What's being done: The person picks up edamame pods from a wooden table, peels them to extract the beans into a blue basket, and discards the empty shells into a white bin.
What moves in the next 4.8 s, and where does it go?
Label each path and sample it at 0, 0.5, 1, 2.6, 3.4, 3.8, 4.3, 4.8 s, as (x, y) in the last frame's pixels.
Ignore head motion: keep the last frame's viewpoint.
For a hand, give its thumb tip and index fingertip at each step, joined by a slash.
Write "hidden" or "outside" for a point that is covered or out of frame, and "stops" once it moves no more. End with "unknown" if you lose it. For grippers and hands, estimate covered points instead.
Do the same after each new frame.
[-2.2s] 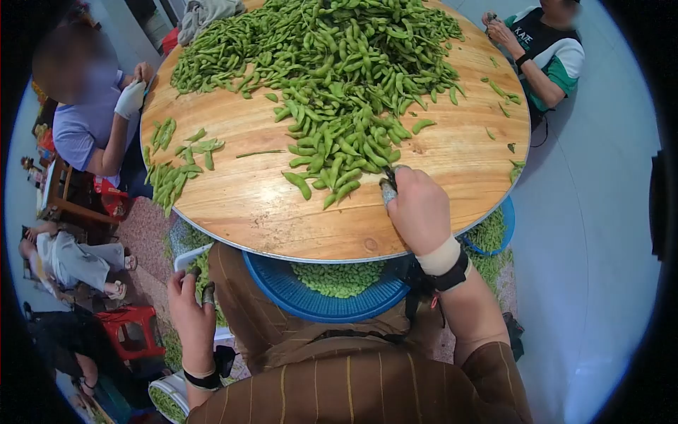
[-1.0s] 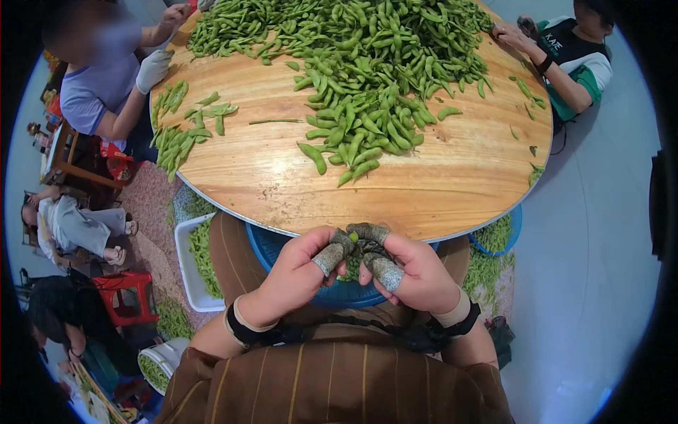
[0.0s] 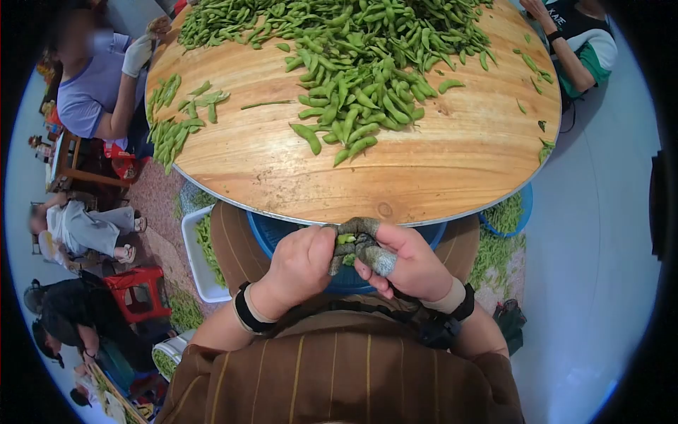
green edamame pod: (345, 240) (349, 249) (340, 261) hidden hidden hidden hidden hidden
green edamame pod: (362, 145) (362, 145) (362, 145) hidden (370, 229) (365, 265) (350, 244) (340, 246)
left hand: (329, 251)/(335, 231) (339, 257)/(348, 258) (309, 276)/(327, 260) (365, 181)/(381, 156) (353, 259)/(365, 244) (347, 279)/(348, 283) (326, 273)/(330, 258) (320, 268)/(323, 258)
right hand: (364, 255)/(344, 242) (369, 264)/(364, 246) (363, 269)/(362, 252) (514, 248)/(519, 245) (381, 269)/(371, 228) (381, 275)/(351, 261) (359, 270)/(346, 253) (359, 275)/(342, 258)

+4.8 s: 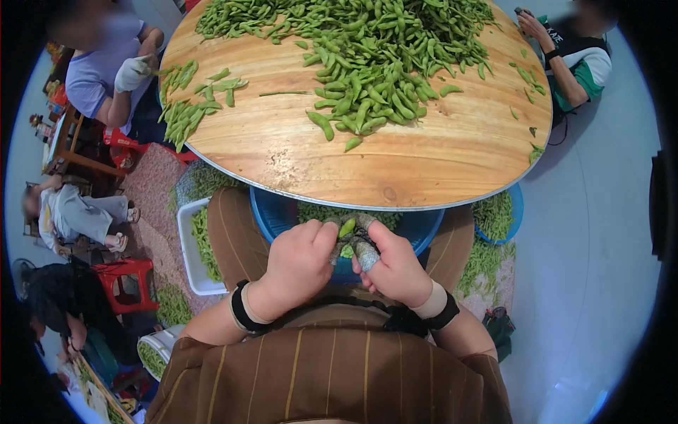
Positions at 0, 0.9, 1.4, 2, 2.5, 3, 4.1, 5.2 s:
short green edamame pod: (353, 144) (353, 144) (353, 144) (359, 139) (356, 195) (356, 207) (364, 222) hidden
green edamame pod: hidden hidden hidden hidden (380, 130) (380, 130) (380, 130) (347, 161)
left hand: (328, 246)/(332, 234) (319, 250)/(333, 243) (189, 238)/(186, 211) (316, 203)/(326, 180) (338, 202)/(352, 197) (348, 197)/(359, 213) (345, 208)/(359, 226) (305, 194)/(322, 163)
right hand: (365, 252)/(349, 237) (383, 244)/(386, 233) (352, 177)/(363, 165) (367, 151)/(379, 141) (363, 197)/(358, 181) (364, 210)/(363, 188) (369, 235)/(360, 207) (398, 195)/(385, 172)

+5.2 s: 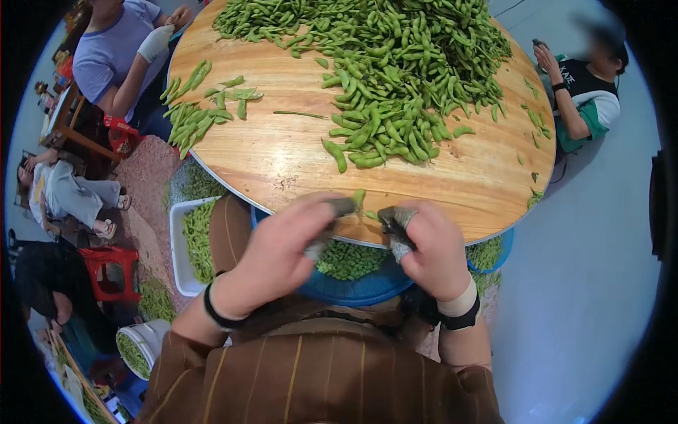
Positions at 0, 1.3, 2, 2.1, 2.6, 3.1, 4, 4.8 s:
green edamame pod: (359, 199) (377, 232) (361, 252) (360, 251) (346, 264) (346, 276) hidden hidden
green edamame pod: hidden hidden hidden hidden hidden hidden (337, 280) (353, 248)
left hand: (318, 233)/(340, 205) (362, 246)/(366, 237) (345, 262)/(352, 259) (345, 268)/(353, 266) (326, 279)/(328, 278) (339, 281)/(341, 285) (193, 248)/(191, 236) (343, 269)/(346, 268)
right hand: (406, 240)/(397, 218) (392, 253)/(376, 222) (379, 277)/(364, 256) (377, 277)/(369, 256) (374, 280)/(376, 265) (358, 288)/(357, 280) (352, 286)/(356, 266) (364, 279)/(356, 264)

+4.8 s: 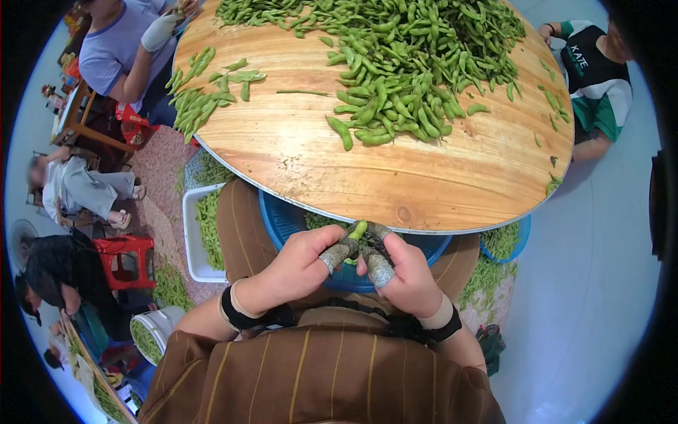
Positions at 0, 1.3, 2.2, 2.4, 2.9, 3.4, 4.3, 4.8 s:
green edamame pod: (358, 230) (354, 263) (346, 258) (354, 278) (239, 240) hidden hidden hidden
curved green edamame pod: (341, 131) (341, 131) (341, 131) (341, 131) (341, 131) (335, 153) (345, 236) (356, 232)
left hand: (346, 252)/(350, 251) (340, 279)/(343, 271) (334, 270)/(327, 268) (346, 300)/(346, 294) (224, 243)/(213, 244) (298, 131)/(305, 100) (323, 261)/(337, 241) (342, 255)/(350, 245)
right hand: (369, 263)/(361, 248) (369, 276)/(375, 262) (365, 266)/(371, 252) (354, 282)/(358, 269) (355, 258)/(356, 241) (347, 193)/(344, 176) (357, 250)/(360, 225) (369, 269)/(359, 234)

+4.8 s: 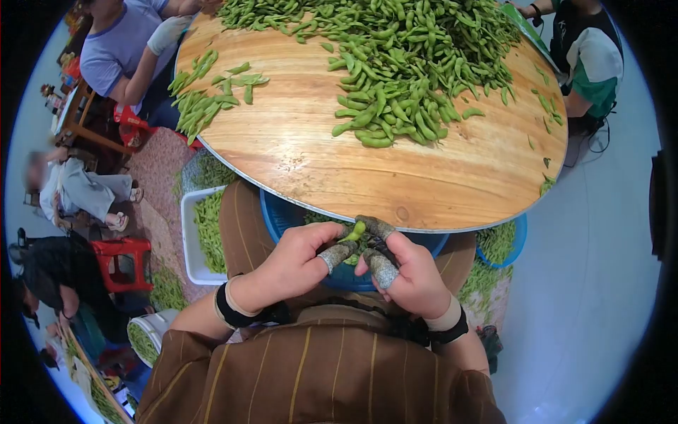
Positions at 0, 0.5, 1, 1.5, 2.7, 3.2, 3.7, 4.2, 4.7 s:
curved green edamame pod: (357, 231) (368, 239) (358, 239) (364, 247) (360, 266) (362, 259) (364, 250) stops
left hand: (344, 253)/(351, 243) (352, 251)/(355, 246) (351, 252)/(345, 242) (353, 264)/(360, 265) (354, 274)/(355, 274) (354, 258)/(359, 267) (360, 252)/(362, 259) (362, 256)/(367, 263) (358, 258)/(371, 256)
right hand: (371, 265)/(361, 231) (381, 250)/(363, 233) (368, 260)/(365, 236) (379, 263)/(369, 247) (376, 262)/(374, 261) (369, 262)/(371, 250) (374, 259)/(378, 249) (377, 256)/(376, 257) (378, 252)/(374, 248)

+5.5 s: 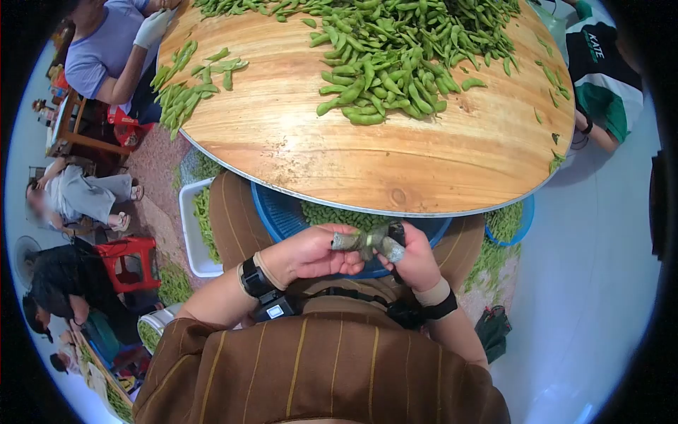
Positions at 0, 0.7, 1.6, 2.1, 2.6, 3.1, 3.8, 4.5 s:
green edamame pod: hidden hidden hidden (384, 144) (361, 175) (375, 207) (374, 226) (362, 236)
left hand: (355, 237)/(365, 244) (345, 259)/(347, 252) (335, 241)/(331, 233) (199, 220)/(195, 210) (311, 220)/(330, 213) (350, 235)/(371, 221) (353, 251)/(359, 245) (350, 248)/(357, 258)
right hand: (377, 238)/(374, 239) (369, 246)/(371, 249) (396, 222)/(395, 211) (398, 148)/(415, 139) (373, 208)/(383, 191) (388, 239)/(378, 209) (387, 244)/(376, 240) (378, 251)/(370, 244)

